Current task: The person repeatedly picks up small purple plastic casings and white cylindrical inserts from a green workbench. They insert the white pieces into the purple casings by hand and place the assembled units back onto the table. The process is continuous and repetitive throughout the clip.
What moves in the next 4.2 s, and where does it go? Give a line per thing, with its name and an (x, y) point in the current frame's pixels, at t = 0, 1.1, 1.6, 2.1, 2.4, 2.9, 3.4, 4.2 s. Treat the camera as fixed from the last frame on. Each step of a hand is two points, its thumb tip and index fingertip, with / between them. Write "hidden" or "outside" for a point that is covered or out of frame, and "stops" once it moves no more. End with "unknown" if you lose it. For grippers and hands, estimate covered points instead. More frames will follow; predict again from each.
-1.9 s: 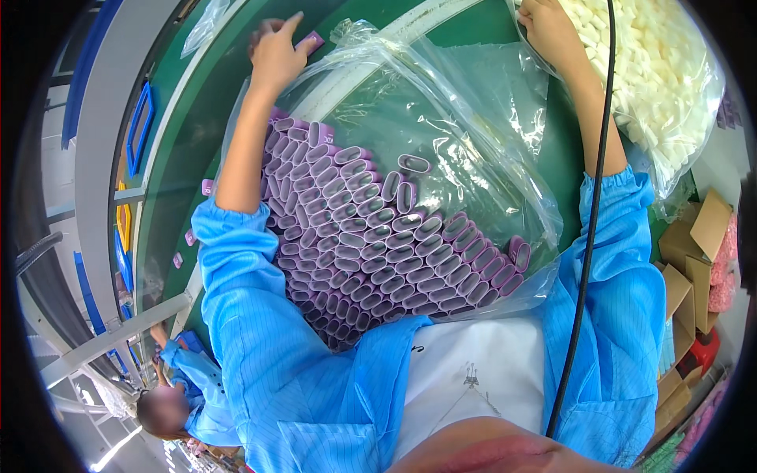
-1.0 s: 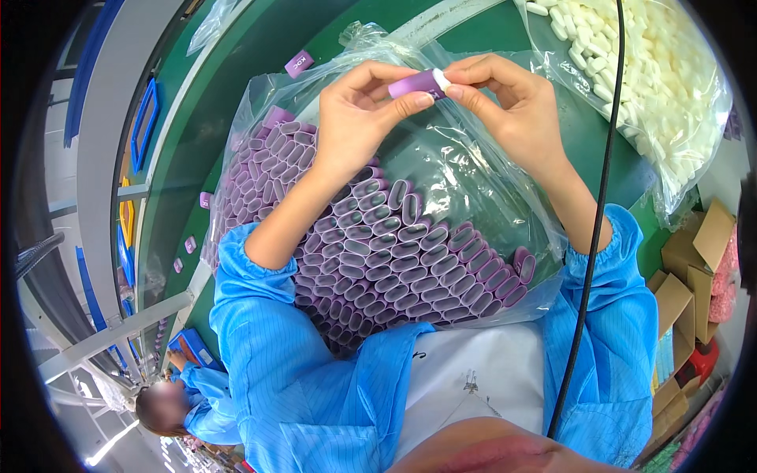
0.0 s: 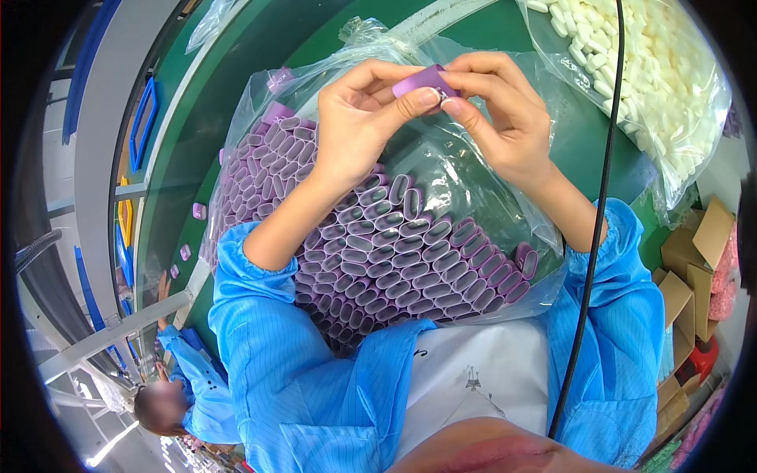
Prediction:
purple plastic casing: (426, 86) (419, 80) (315, 48) (309, 62) stops
purple plastic casing: (399, 189) (399, 189) (399, 189) (394, 195) (392, 196) (413, 97) (407, 91) (426, 96)
white plastic insert: hidden hidden hidden hidden (506, 28) (436, 86) stops
left hand: (428, 94)/(421, 72) (393, 76)/(401, 58) (311, 32)/(297, 21) (412, 193)/(387, 176) (396, 186)/(394, 162) (411, 102)/(410, 84) (413, 92)/(411, 73) (426, 105)/(426, 77)
right hand: (447, 103)/(442, 79) (455, 88)/(461, 61) (532, 7)/(534, 5) (537, 17)/(543, 13) (495, 35)/(506, 32) (446, 91)/(443, 85) (464, 90)/(460, 80) (452, 94)/(442, 81)

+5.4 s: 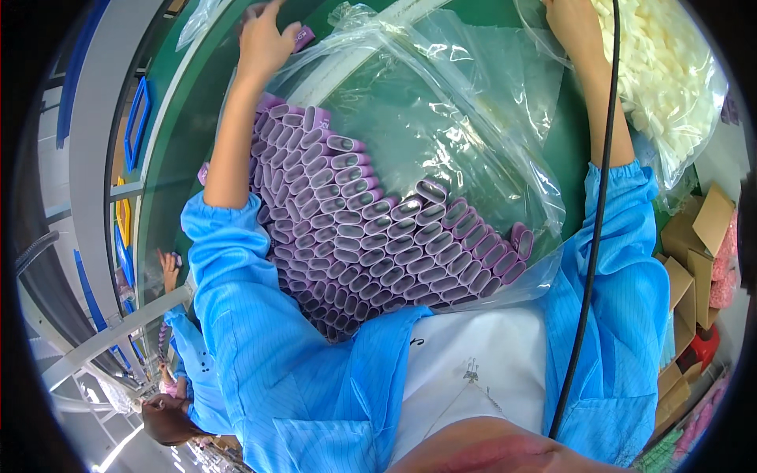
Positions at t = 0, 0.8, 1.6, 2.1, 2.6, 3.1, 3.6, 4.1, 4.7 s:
purple plastic casing: (303, 38) (263, 73) (263, 73) (263, 73) hidden hidden hidden hidden hidden
purple plastic casing: (432, 189) (396, 54) (400, 65) (410, 64) (308, 37) (287, 50) (287, 50) (287, 50) hidden
purple plastic casing: (344, 144) (344, 144) (344, 144) (344, 144) (344, 144) (332, 142) (404, 58) (405, 60) (308, 4)
white plastic insert: hidden (431, 36) (414, 50) hidden hidden hidden hidden hidden hidden
white plastic insert: hidden hidden hidden hidden hidden (542, 7) (430, 47) (422, 43) hidden
left hand: (299, 22)/(294, 3) (404, 70)/(399, 41) (411, 81)/(408, 50) (409, 86)/(405, 50) (301, 30)/(290, 17) (338, 158)/(356, 138) (391, 72)/(392, 40) (387, 72)/(394, 41) (300, 8)/(301, 7)
right hand: (549, 1)/outside (449, 42)/(444, 29) (431, 76)/(429, 64) (425, 83)/(420, 58) (553, 14)/(562, 16) (539, 11)/(541, 1) (438, 57)/(433, 44) (437, 67)/(433, 51) (522, 11)/(530, 1)

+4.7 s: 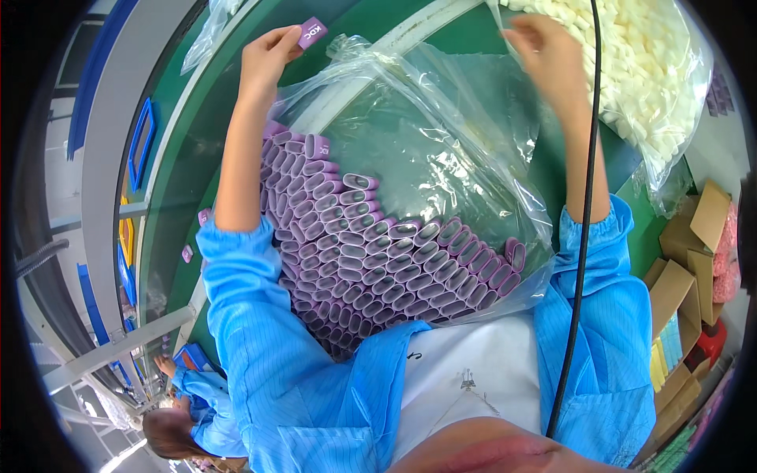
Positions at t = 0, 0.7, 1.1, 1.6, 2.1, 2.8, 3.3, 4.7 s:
purple plastic casing: (311, 33) (294, 76) (294, 76) (294, 76) (294, 76) hidden hidden hidden
purple plastic casing: (360, 182) (366, 182) (381, 87) (394, 96) (302, 54) (286, 83) (286, 83) hidden
purple plastic casing: hidden hidden (408, 123) (408, 123) (408, 123) (407, 121) (386, 74) (292, 47)
white plastic insert: hidden (534, 20) (416, 83) (419, 86) hidden hidden hidden hidden
white plastic insert: hidden hidden hidden hidden hidden (548, 23) (412, 75) hidden
left hand: (303, 36)/(304, 35) (374, 196)/(384, 175) (382, 101)/(387, 77) (388, 105)/(400, 80) (301, 54)/(299, 45) (418, 132)/(414, 99) (384, 69)/(390, 56) (301, 41)/(298, 39)
right hand: (509, 35)/(516, 24) (528, 30)/(535, 19) (425, 92)/(422, 79) (425, 106)/(427, 94) (509, 39)/(518, 33) (534, 28)/(538, 15) (417, 88)/(416, 69) (533, 25)/(540, 28)

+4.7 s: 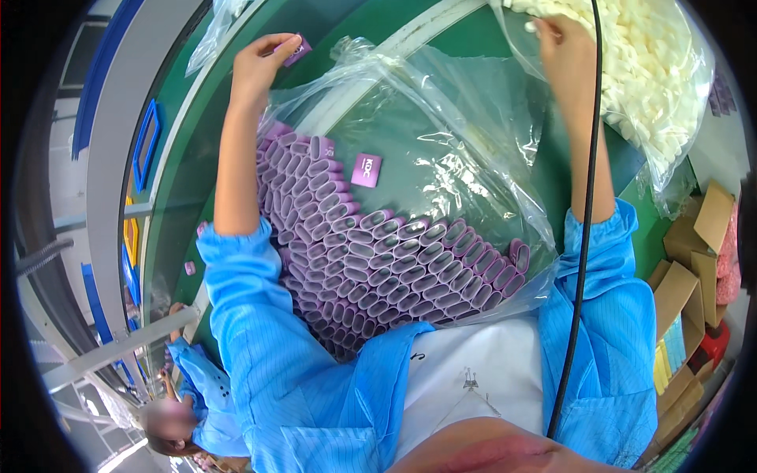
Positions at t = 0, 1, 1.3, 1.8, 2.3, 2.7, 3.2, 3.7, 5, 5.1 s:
purple plastic casing: (296, 50) (280, 98) (280, 98) (280, 98) hidden hidden hidden hidden hidden hidden
purple plastic casing: (365, 170) (394, 107) (391, 112) (392, 107) (317, 41) (298, 77) (298, 77) (298, 77) hidden hidden
purple plastic casing: hidden hidden hidden hidden (339, 140) (339, 140) (378, 69) (395, 78) (415, 49) (409, 28)
white plastic insert: (532, 26) (427, 67) (406, 106) (402, 105) hidden hidden hidden hidden hidden hidden
left hand: (305, 44)/(301, 41) (416, 122)/(408, 97) (418, 127)/(410, 97) (415, 126)/(411, 92) (333, 38)/(333, 28) (338, 95)/(334, 74) (382, 80)/(375, 64) (395, 85)/(400, 64) (309, 53)/(307, 48) (283, 73)/(272, 73)
right hand: (535, 26)/(542, 29) (447, 73)/(436, 60) (421, 108)/(410, 101) (422, 129)/(418, 111) (513, 12)/(520, 5) (522, 23)/(533, 22) (427, 64)/(425, 52) (420, 82)/(421, 73) (430, 66)/(438, 58) (423, 35)/(432, 28)

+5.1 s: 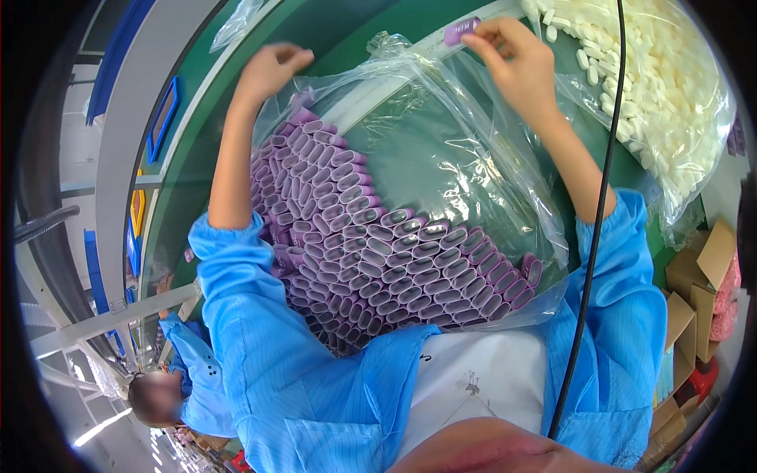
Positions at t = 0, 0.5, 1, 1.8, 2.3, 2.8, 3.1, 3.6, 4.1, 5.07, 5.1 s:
purple plastic casing: (461, 32) (406, 41) (406, 41) (406, 41) (406, 41) (406, 41) (406, 41) (406, 41) hidden hidden hidden
purple plastic casing: hidden hidden hidden (477, 183) (443, 109) (454, 114) (457, 112) (466, 91) (351, 50) (341, 64) (341, 64)
purple plastic casing: hidden hidden hidden hidden (456, 151) (456, 151) (456, 151) (456, 151) (456, 151) (446, 99) (446, 100)
left hand: (319, 55)/(308, 54) (314, 86)/(301, 88) (318, 61)/(304, 59) (455, 180)/(464, 159) (446, 119)/(435, 76) (450, 120)/(434, 69) (448, 118)/(438, 72) (457, 96)/(450, 44) (356, 36)/(356, 25) (451, 113)/(451, 87) (451, 113)/(452, 88)
right hand: (468, 39)/(477, 33) (435, 22)/(442, 16) (558, 32)/(568, 34) (523, 36)/(528, 33) (460, 110)/(455, 102) (467, 118)/(466, 107) (469, 116)/(466, 96) (468, 108)/(464, 87) (575, 51)/(585, 55) (467, 96)/(468, 89) (467, 97)/(468, 90)

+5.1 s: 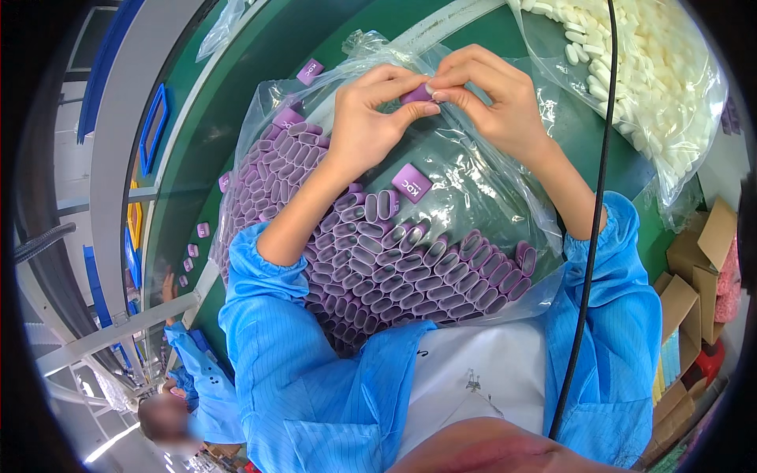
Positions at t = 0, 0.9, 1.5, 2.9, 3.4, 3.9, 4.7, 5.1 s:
purple plastic casing: (419, 96) (355, 41) (314, 66) (314, 66) hidden hidden hidden hidden
purple plastic casing: (412, 183) (412, 183) (412, 183) (421, 104) (416, 101) (415, 106) (415, 93) (420, 97)
white plastic insert: (431, 89) (358, 35) hidden hidden hidden hidden hidden hidden
white plastic insert: hidden hidden hidden (431, 98) (423, 96) (426, 104) (428, 80) (431, 83)
left hand: (428, 109)/(426, 83) (357, 50)/(353, 31) (407, 170)/(424, 139) (436, 122)/(431, 95) (428, 119)/(426, 87) (426, 120)/(420, 81) (404, 104)/(383, 62) (411, 105)/(396, 68)
right hand: (441, 91)/(441, 83) (503, 41)/(507, 23) (552, 39)/(556, 36) (454, 110)/(439, 95) (449, 119)/(447, 104) (448, 123)/(442, 109) (435, 115)/(443, 92) (433, 120)/(439, 96)

